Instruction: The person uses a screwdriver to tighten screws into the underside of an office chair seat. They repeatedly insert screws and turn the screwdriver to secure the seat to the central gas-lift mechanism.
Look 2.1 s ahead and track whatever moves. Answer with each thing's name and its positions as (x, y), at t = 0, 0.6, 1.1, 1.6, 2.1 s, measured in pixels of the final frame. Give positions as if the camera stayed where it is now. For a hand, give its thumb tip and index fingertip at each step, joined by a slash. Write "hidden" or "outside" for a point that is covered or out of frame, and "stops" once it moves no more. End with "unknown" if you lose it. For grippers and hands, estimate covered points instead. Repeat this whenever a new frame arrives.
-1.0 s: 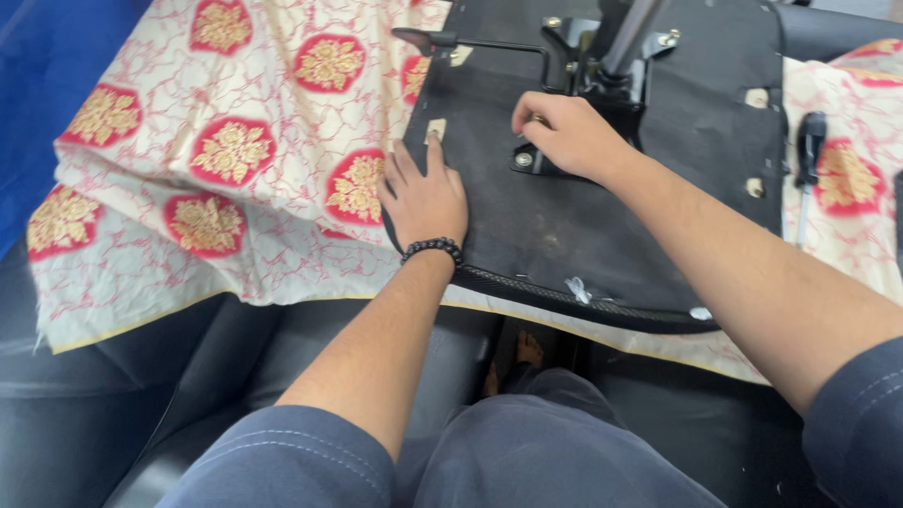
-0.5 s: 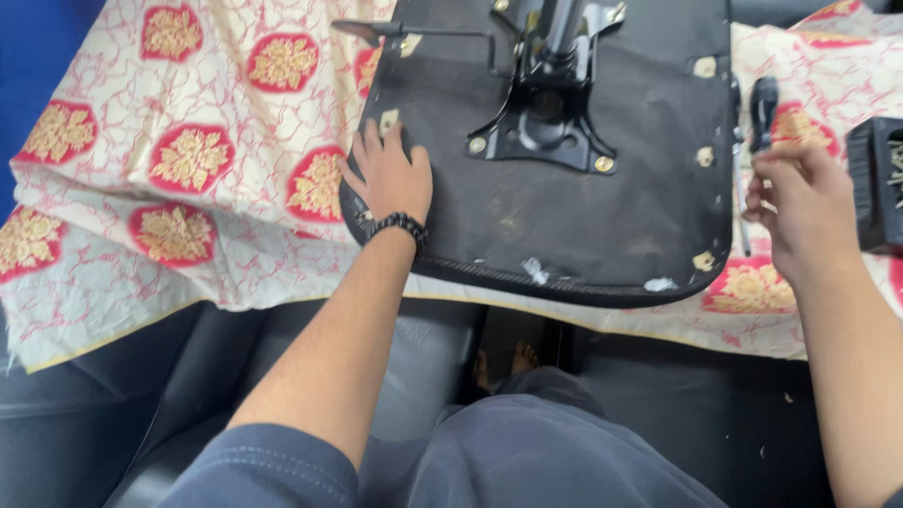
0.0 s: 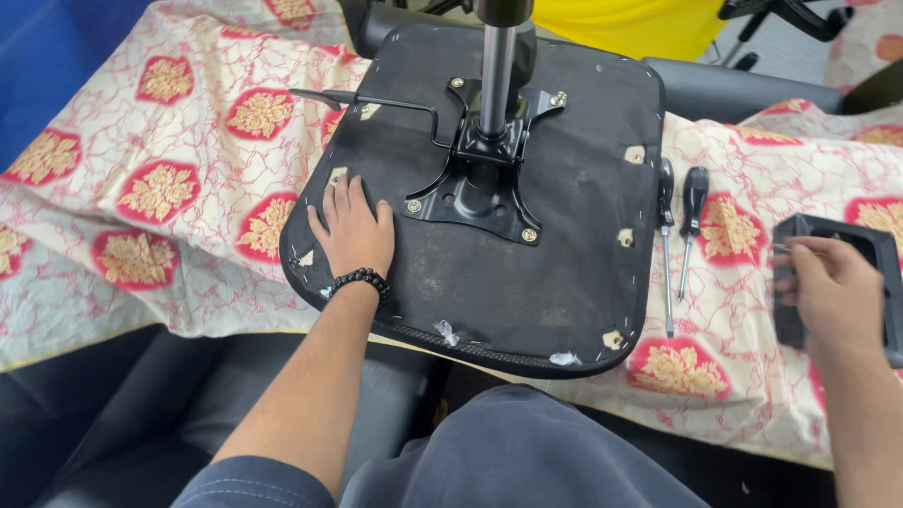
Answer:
left hand: (381, 206)/(354, 178) (375, 206)/(348, 179) (360, 199)/(351, 178) (344, 177)/(331, 156) (340, 176)/(327, 156)
right hand: (795, 252)/(787, 249) (818, 269)/(816, 264) (809, 271)/(808, 265) (768, 242)/(775, 244) (669, 234)/(677, 230)

